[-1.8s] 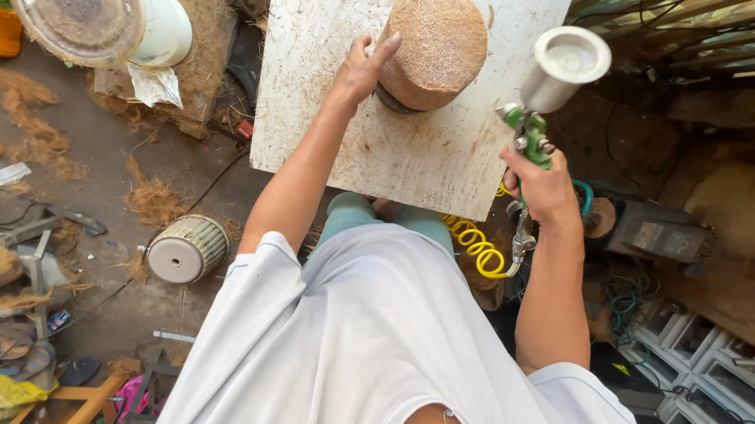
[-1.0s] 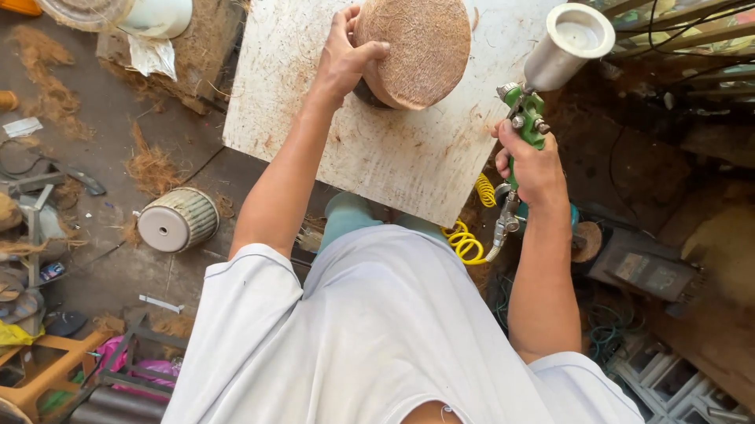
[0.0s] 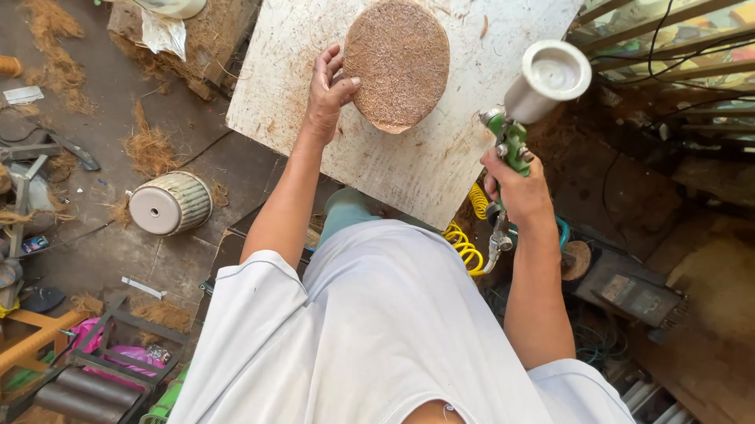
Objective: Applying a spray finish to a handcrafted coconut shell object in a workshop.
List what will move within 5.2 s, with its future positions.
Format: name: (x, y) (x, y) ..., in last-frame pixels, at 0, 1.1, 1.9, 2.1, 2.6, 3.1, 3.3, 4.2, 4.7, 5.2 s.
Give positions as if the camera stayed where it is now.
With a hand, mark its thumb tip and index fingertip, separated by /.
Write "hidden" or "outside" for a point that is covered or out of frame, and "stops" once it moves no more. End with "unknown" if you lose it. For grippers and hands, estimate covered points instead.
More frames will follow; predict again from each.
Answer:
brown coconut fiber pot: (396, 65) (402, 64) (408, 77) (402, 70) (400, 60) (428, 63) (454, 55) (412, 45) (403, 46) (405, 58)
green spray gun with metal cup: (511, 132) (457, 133) (509, 141) (515, 135) (499, 138) (513, 150) (538, 173) (483, 154) (491, 148) (501, 150)
left hand: (356, 78)/(339, 44) (379, 81)/(341, 27) (382, 98)/(345, 28) (369, 84)/(336, 35) (356, 73)/(334, 54) (393, 74)/(390, 61) (429, 59)/(433, 35) (374, 27)/(407, 30) (371, 34)/(348, 6) (388, 1)/(370, 34)
right hand: (484, 153)/(489, 174) (438, 150)/(451, 161) (482, 154)/(485, 170) (487, 151)/(485, 172) (479, 152)/(475, 156) (487, 160)/(485, 162) (510, 178)/(502, 175) (459, 164)/(459, 166) (467, 155)/(463, 160) (474, 159)/(470, 160)

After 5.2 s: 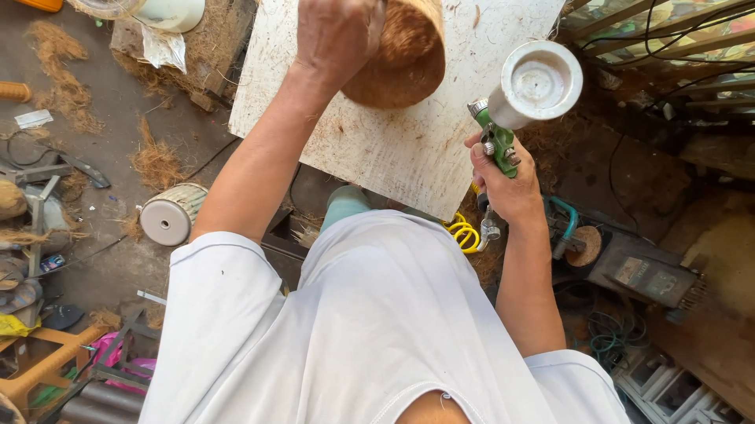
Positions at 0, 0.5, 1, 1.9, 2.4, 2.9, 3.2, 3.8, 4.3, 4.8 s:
brown coconut fiber pot: (399, 53) (391, 69) (389, 73) (389, 74) (396, 75) (389, 76) (388, 73) (384, 72) (371, 67) (378, 59)
green spray gun with metal cup: (499, 135) (465, 121) (449, 115) (445, 103) (475, 121) (415, 147) (437, 136) (445, 152) (400, 134) (478, 151)
left hand: outside/(362, 31) (359, 25)/(359, 18) (356, 41)/(363, 33) (358, 31)/(359, 36) (362, 43)/(366, 17) (364, 41)/(367, 23) (360, 40)/(370, 12) (355, 37)/(364, 13) (352, 14)/(360, 13) (354, 39)/(355, 21)
right hand: (473, 146)/(469, 148) (447, 134)/(457, 150) (429, 128)/(439, 143) (425, 116)/(433, 132) (452, 128)/(461, 151) (396, 164)/(406, 174) (412, 145)/(412, 159) (422, 162)/(427, 183) (381, 143)/(387, 163) (453, 153)/(446, 155)

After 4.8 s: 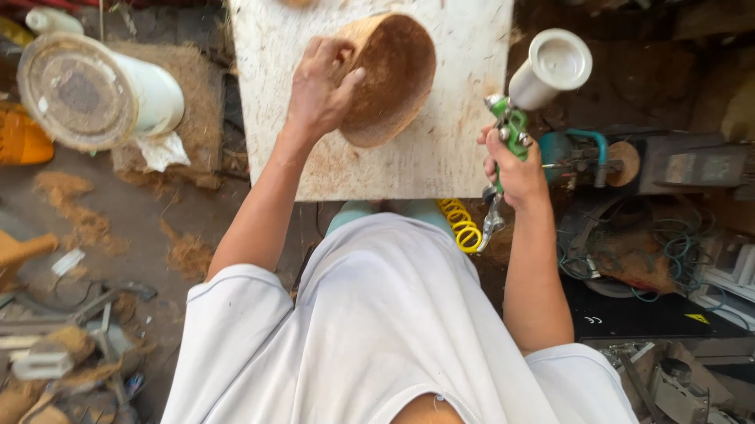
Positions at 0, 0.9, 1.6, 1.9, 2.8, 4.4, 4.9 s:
brown coconut fiber pot: (383, 78) (383, 79) (374, 55) (369, 61) stops
green spray gun with metal cup: (513, 120) (541, 143) (539, 150) (538, 151) outside hidden hidden
left hand: (357, 69)/(351, 53) (345, 72)/(322, 34) (390, 120)/(421, 116) (399, 134)/(420, 112) (350, 110)/(408, 85) (694, 66)/(671, 42) (615, 35)/outside
right hand: (489, 132)/(483, 137) (518, 147)/(510, 150) (516, 154)/(508, 153) (515, 154)/(508, 151) (699, 170)/(681, 157) unknown

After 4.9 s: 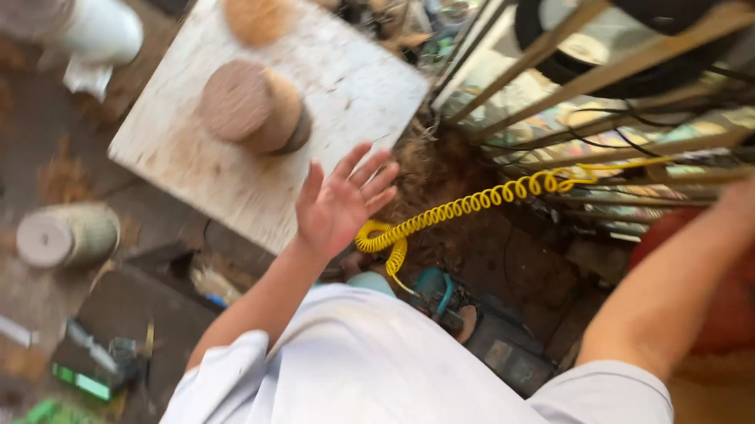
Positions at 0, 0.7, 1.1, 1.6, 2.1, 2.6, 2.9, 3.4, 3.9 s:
brown coconut fiber pot: (250, 106) (250, 106) (250, 106) (248, 98) (36, 81) outside outside outside outside
left hand: (315, 163)/(369, 144) (171, 163)/(229, 131) (164, 114)/(184, 115) (180, 103)/(207, 110) (33, 158)/(48, 134) outside outside outside outside

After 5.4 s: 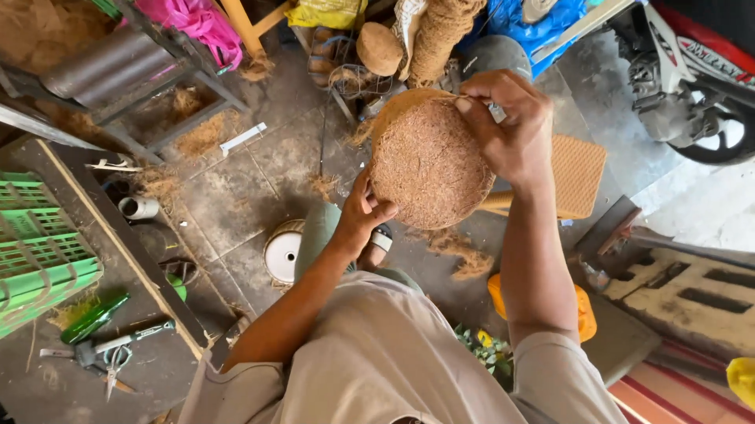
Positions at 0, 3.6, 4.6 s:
brown coconut fiber pot: (432, 159) outside outside
left hand: (394, 208)/(379, 163) outside outside
right hand: (462, 98)/(463, 99) (631, 16)/(632, 13) outside

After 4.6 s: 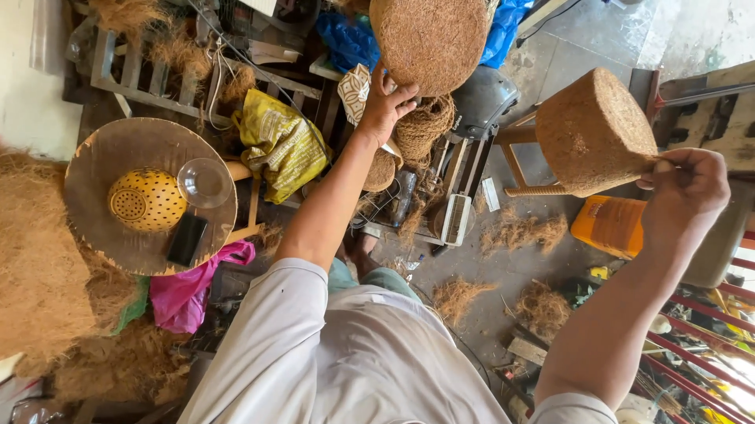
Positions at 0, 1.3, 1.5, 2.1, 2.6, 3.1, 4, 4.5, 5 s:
brown coconut fiber pot: (593, 132) (437, 34) (333, 63) (219, 88) (233, 122) (287, 142) (169, 53) (139, 81) (139, 87)
brown coconut fiber pot: (431, 41) (432, 13) stops
left hand: (415, 88)/(392, 52) (314, 124)/(325, 73) (213, 125)/(253, 81) (163, 103)/(180, 83) (120, 120)/(179, 102) (215, 176)/(206, 127) (138, 67)/(124, 69) (100, 93)/(109, 99) (105, 104)/(107, 105)
right hand: (666, 169)/(666, 160) (499, 120)/(501, 124) (419, 138)/(416, 137) (315, 142)/(315, 135) (333, 128)/(309, 107) (342, 168)/(340, 136) (308, 0)/(306, 17) outside outside

